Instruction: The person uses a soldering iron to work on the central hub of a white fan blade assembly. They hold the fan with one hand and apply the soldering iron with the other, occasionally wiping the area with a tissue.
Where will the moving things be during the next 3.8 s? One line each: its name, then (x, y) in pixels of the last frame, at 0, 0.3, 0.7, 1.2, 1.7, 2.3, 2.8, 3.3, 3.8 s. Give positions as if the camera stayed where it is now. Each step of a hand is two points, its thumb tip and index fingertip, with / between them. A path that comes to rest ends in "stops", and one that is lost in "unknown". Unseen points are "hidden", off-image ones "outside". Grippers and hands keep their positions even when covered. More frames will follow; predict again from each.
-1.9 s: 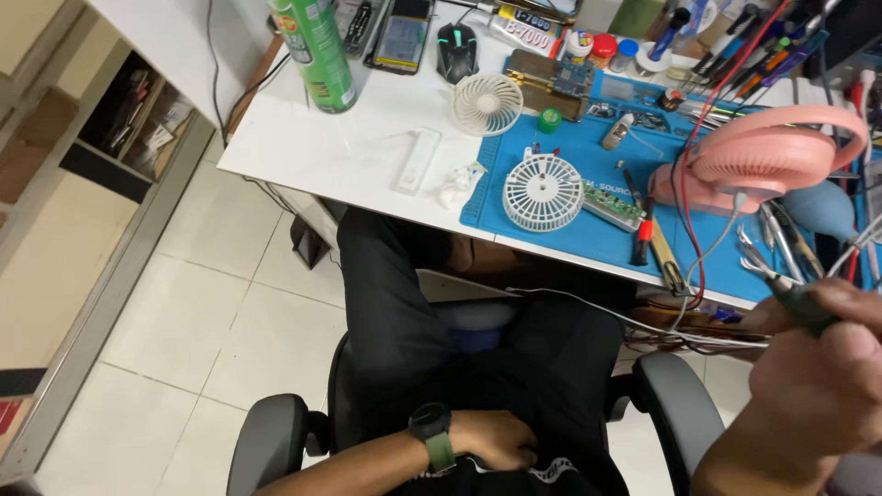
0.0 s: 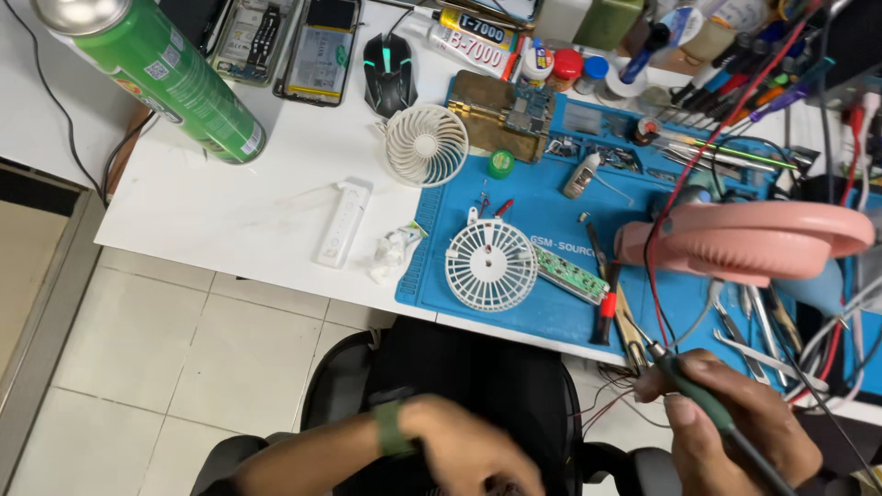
white round fan housing with grille: (491, 263) (491, 263) (490, 266) (509, 291) stops
green-handled soldering iron: (700, 398) (612, 323) (588, 322) (560, 332) (554, 330) (553, 337) (555, 335) (556, 326) (556, 324)
left hand: outside (418, 404)/(407, 422) (515, 315)/(458, 245) (515, 333)/(477, 272) (516, 322)/(487, 271) stops
right hand: (678, 412)/(689, 371) (596, 330)/(613, 307) (573, 335)/(595, 304) (549, 337)/(559, 316) (538, 336)/(548, 313) (536, 346)/(546, 315) (544, 349)/(556, 313) (544, 333)/(557, 305) (542, 328)/(553, 306)

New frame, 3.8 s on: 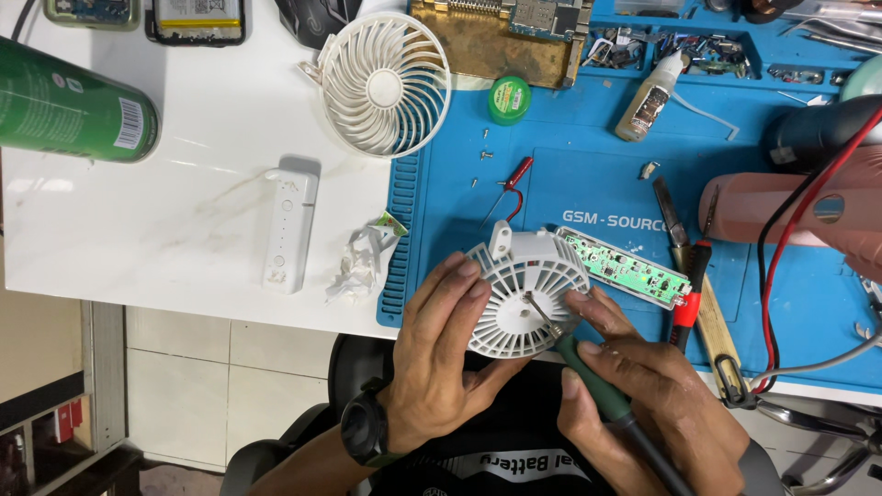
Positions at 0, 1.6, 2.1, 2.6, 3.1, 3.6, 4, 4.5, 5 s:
white round fan housing with grille: (524, 303) (525, 323) (527, 321) (535, 318) stops
green-handled soldering iron: (593, 379) outside outside (815, 400) (645, 334) (639, 338) (652, 336) (648, 327) (634, 333)
silver metal tweezers: hidden outside outside (765, 311) (564, 321) (562, 321) (569, 319) (568, 318) (559, 319)
left hand: (532, 353)/(484, 296) (542, 374)/(488, 294) (544, 374)/(499, 298) (549, 373)/(502, 293) (540, 366)/(501, 296) stops
right hand: (570, 380)/(588, 348) outside outside unknown

